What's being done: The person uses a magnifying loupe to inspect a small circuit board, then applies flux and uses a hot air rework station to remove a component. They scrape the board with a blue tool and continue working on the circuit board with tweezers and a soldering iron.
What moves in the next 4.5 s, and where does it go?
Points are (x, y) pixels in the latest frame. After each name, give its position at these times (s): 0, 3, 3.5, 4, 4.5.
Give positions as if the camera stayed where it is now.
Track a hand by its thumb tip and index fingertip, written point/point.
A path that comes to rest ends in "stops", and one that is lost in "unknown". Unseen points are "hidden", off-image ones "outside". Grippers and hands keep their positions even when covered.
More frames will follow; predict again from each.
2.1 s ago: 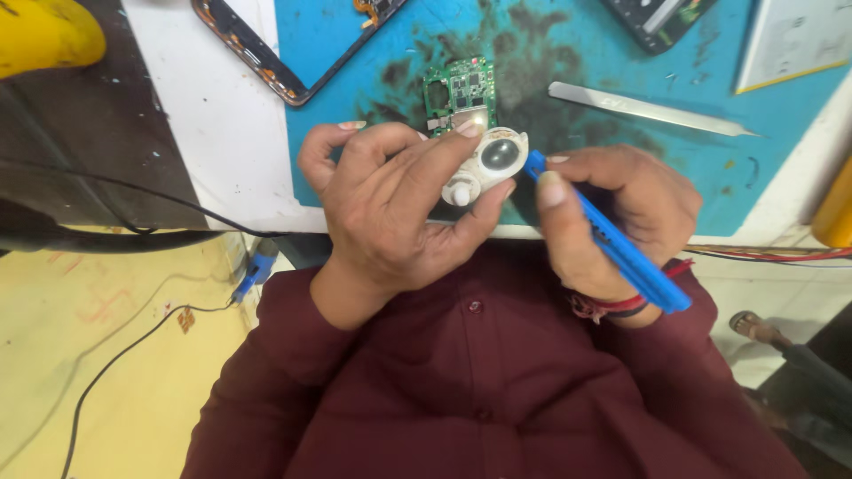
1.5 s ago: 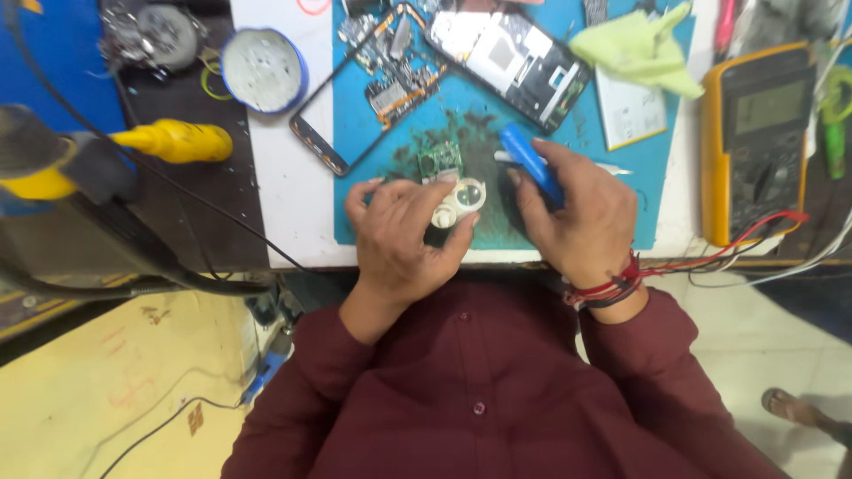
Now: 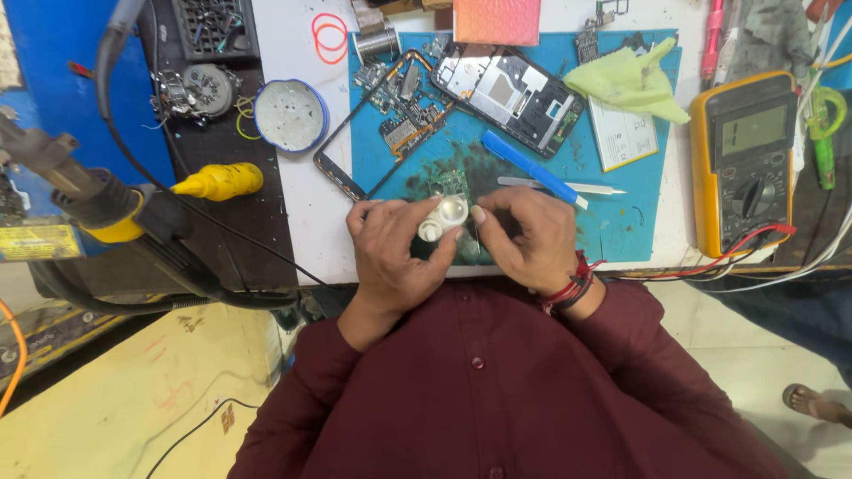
white magnifying loupe: (445, 217) (454, 195) stops
red Aurora box: (495, 21) outside outside outside outside
left hand: (455, 231)/(438, 200) (468, 208)/(454, 179) (464, 206)/(449, 177) (461, 203)/(446, 173) (462, 207)/(449, 181)
right hand: (476, 211)/(486, 208) outside outside unknown

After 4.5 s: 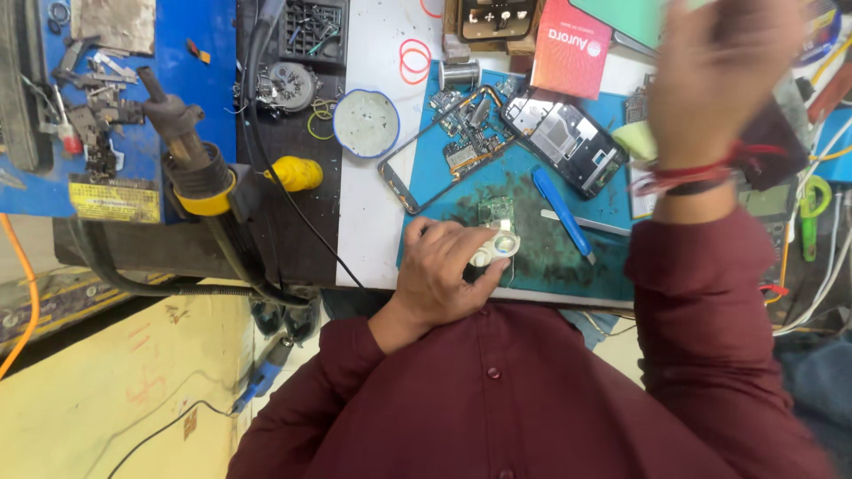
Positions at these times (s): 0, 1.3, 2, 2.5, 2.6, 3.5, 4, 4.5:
white magnifying loupe: (495, 247) (499, 250) (450, 212) (446, 211) stops
yellow needle-tip flux bottle: (296, 174) (296, 174) (296, 174) (296, 174) (296, 174) (277, 151) (567, 254) (572, 270)
left hand: (502, 260)/(495, 236) (506, 262)/(497, 234) (463, 229)/(447, 191) (499, 249)/(488, 192) (500, 247)/(486, 192) (347, 271)/(303, 248) (466, 273)/(440, 238) (495, 237)/(488, 191)
right hand: (688, 21)/(700, 13) (488, 60)/(499, 47) (532, 250)/(540, 236) (571, 223)/(579, 212) (573, 223)/(579, 211) (279, 181)/(282, 119) (536, 271)/(559, 229) (560, 284)/(579, 255)

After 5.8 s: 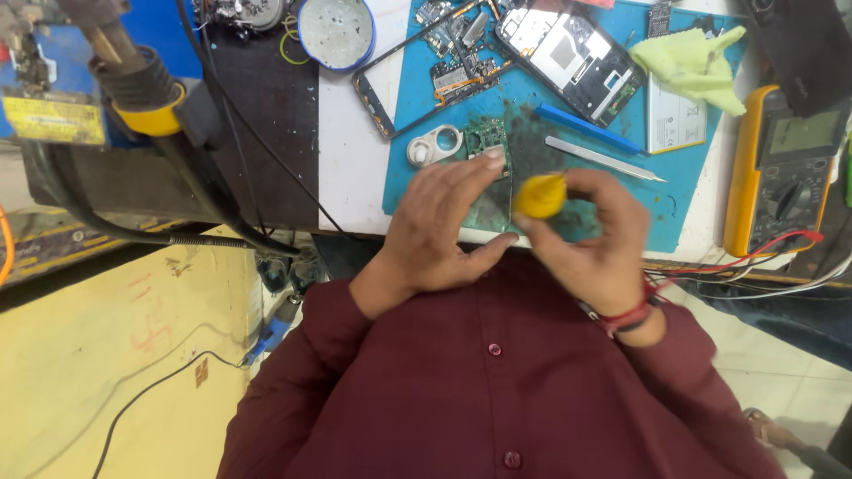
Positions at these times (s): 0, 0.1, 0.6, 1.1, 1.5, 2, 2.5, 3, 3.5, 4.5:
yellow needle-tip flux bottle: (541, 197) (467, 199) (281, 135) stops
left hand: (505, 237)/(493, 168) (473, 225)/(455, 163) (308, 141)/(261, 106) (360, 187)/(246, 157) (463, 215)/(445, 184) (474, 208)/(470, 185) stops
right hand: (521, 215)/(549, 180) (468, 219)/(487, 175) unknown

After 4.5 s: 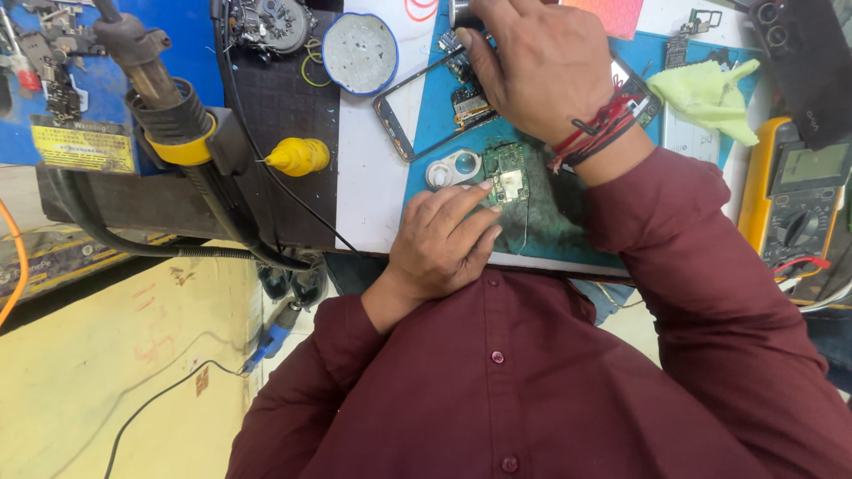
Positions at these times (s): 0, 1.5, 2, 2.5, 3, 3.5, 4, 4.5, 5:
right hand: (470, 35)/(478, 21) (492, 31)/(500, 16) (482, 19)/(498, 7) (508, 15)/(525, 4) (504, 21)/(515, 5) (507, 14)/(520, 0) (484, 16)/outside (503, 15)/outside (492, 22)/(509, 4)

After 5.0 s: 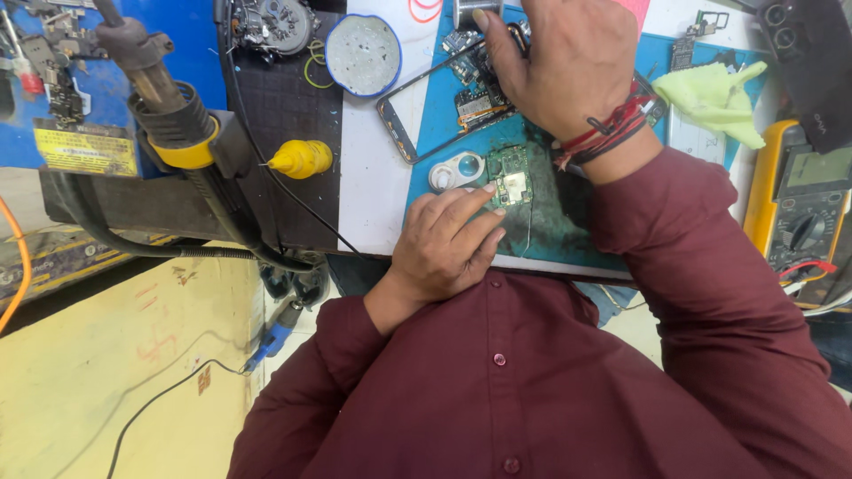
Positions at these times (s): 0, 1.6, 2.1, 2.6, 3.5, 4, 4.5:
left hand: (498, 232)/(499, 211) (499, 229)/(498, 209) (497, 228)/(497, 207) (496, 226)/(496, 207) (509, 226)/(498, 166) (508, 220)/(505, 172) (508, 220)/(506, 174)

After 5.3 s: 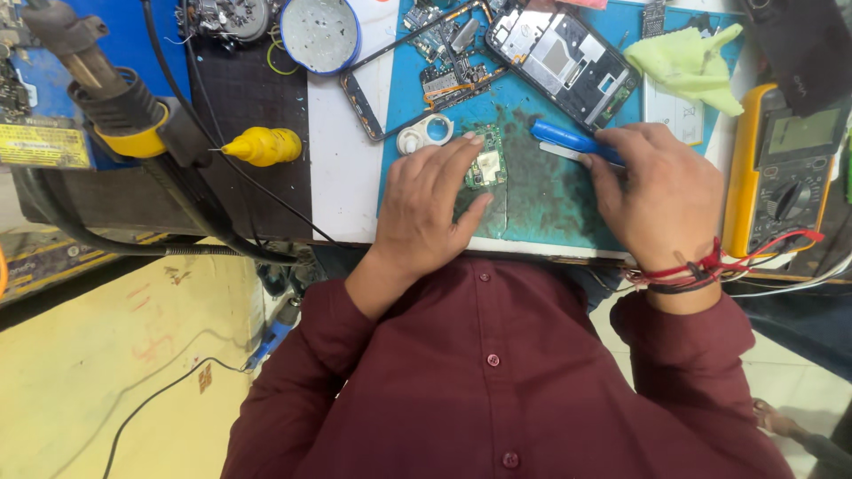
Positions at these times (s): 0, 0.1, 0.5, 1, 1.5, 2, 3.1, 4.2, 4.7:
blue utility knife: (578, 142) (578, 143) (673, 143) (581, 225) (593, 229) (572, 217) stops
left hand: (486, 197)/(476, 141) (488, 194)/(480, 137) (489, 192)/(493, 155) (488, 194)/(493, 164) (488, 194)/(493, 164) (489, 194)/(492, 164) (489, 194)/(491, 164) (488, 193)/(488, 147) (489, 195)/(487, 150)
right hand: (588, 159)/(603, 143) (587, 157)/(602, 140) (627, 155)/(631, 147) (555, 196)/(568, 191) (555, 193)/(561, 184) (537, 187)/(546, 170) (535, 188)/(548, 182) (529, 188)/(539, 185) (529, 190)/(538, 187)

